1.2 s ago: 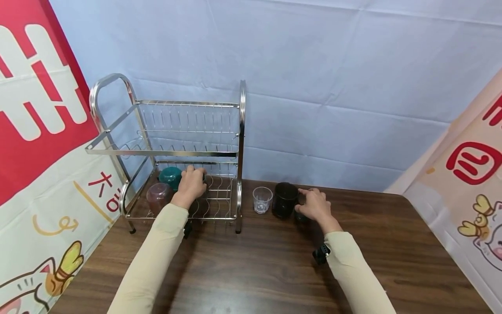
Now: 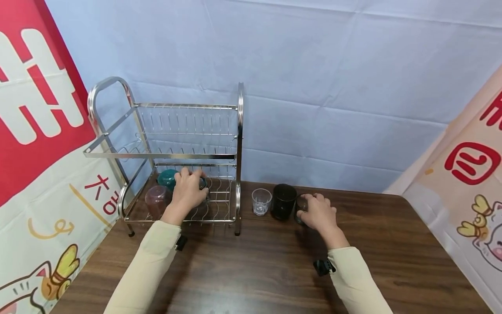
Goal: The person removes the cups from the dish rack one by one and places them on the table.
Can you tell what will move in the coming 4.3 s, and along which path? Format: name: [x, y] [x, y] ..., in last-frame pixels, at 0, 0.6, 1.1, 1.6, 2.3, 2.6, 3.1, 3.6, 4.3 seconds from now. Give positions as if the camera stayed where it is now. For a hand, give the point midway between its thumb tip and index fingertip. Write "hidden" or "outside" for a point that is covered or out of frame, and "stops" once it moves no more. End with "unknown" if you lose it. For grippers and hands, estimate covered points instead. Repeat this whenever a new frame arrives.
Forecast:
gray glass tumbler: [200, 188] [201, 193] [202, 196] [208, 202] [213, 206] [217, 209] [223, 215] [230, 223] [238, 229]
left hand: [212, 182] [212, 187] [212, 190] [217, 193] [222, 199] [225, 201] [230, 207] [236, 213] [241, 220]
right hand: [306, 203] [303, 210] [301, 215] [297, 220] [291, 226] [288, 227] [281, 229] [274, 232] [267, 232]

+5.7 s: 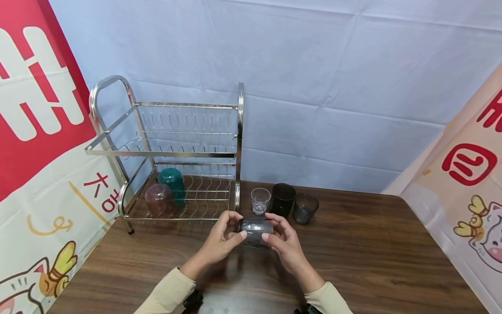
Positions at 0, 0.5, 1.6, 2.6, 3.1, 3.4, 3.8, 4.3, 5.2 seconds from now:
gray glass tumbler: [256, 231] [258, 230] [262, 222] [259, 220] stops
translucent pink cup: [159, 201] [159, 201] [159, 201] [159, 201] [160, 198] [160, 198] [160, 198] [161, 193] [169, 198]
left hand: [250, 225] [242, 221] [199, 202] [183, 189] [178, 187] [178, 187] [176, 189] [174, 184] [183, 188]
right hand: [271, 225] [273, 223] [269, 213] [260, 211] [256, 209] [256, 209] [256, 208] [255, 203] [259, 214]

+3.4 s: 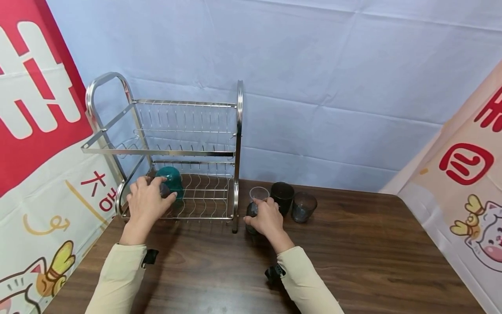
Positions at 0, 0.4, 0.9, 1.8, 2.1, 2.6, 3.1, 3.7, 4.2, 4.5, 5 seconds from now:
translucent pink cup: [158, 197] [158, 197] [159, 192] [168, 197] [172, 202] [183, 209] [194, 215] [208, 224] [218, 230] [225, 233] [235, 236]
left hand: [176, 186] [174, 188] [172, 183] [182, 187] [186, 192] [195, 200] [207, 207] [220, 216] [227, 220] stops
right hand: [254, 208] [254, 207] [254, 202] [258, 213] [260, 217] [260, 222] [263, 229] [264, 234] [262, 234] [260, 238] [263, 235]

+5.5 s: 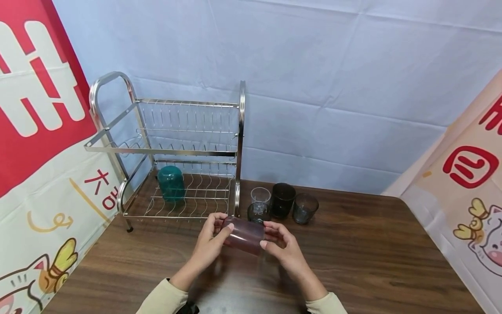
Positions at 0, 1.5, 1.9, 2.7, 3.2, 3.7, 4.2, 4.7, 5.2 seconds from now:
translucent pink cup: [243, 235] [270, 241] [279, 243] [282, 228] [282, 222] stops
left hand: [236, 222] [233, 214] [221, 205] [202, 186] [196, 181] [189, 175] [187, 171] [185, 171] [184, 169]
right hand: [269, 233] [284, 230] [287, 229] [289, 215] [288, 210] [286, 208] stops

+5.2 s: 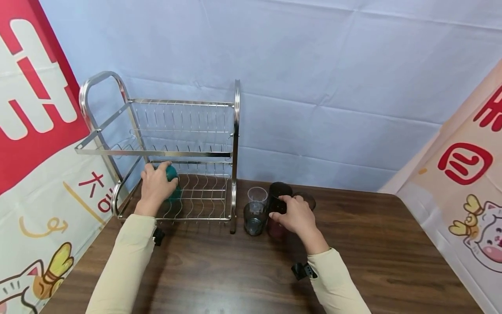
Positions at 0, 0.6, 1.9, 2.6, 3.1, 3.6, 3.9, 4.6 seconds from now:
translucent teal cup: [169, 183] [173, 189] [186, 208] [201, 220] [214, 227] [224, 235] [229, 236] [239, 236]
left hand: [179, 170] [183, 175] [198, 195] [212, 204] [221, 214] [226, 220] [228, 221] [232, 222]
right hand: [281, 205] [280, 212] [285, 229] [282, 233] [277, 239] [272, 238] [270, 235] [269, 230]

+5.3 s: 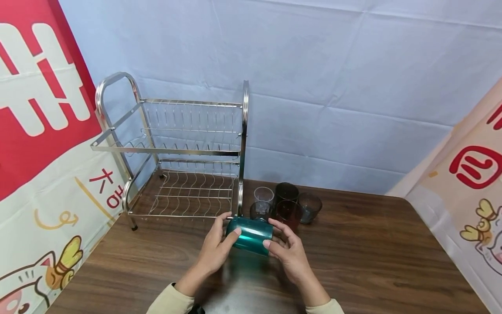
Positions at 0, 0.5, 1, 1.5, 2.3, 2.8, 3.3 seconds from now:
translucent teal cup: [250, 236] [262, 238] [281, 241] [297, 244] [310, 233] [309, 228] [308, 227]
left hand: [241, 220] [247, 224] [256, 233] [262, 237] [277, 238] [285, 241] [289, 248]
right hand: [272, 230] [282, 229] [295, 228] [305, 229] [315, 220] [313, 216] [312, 213]

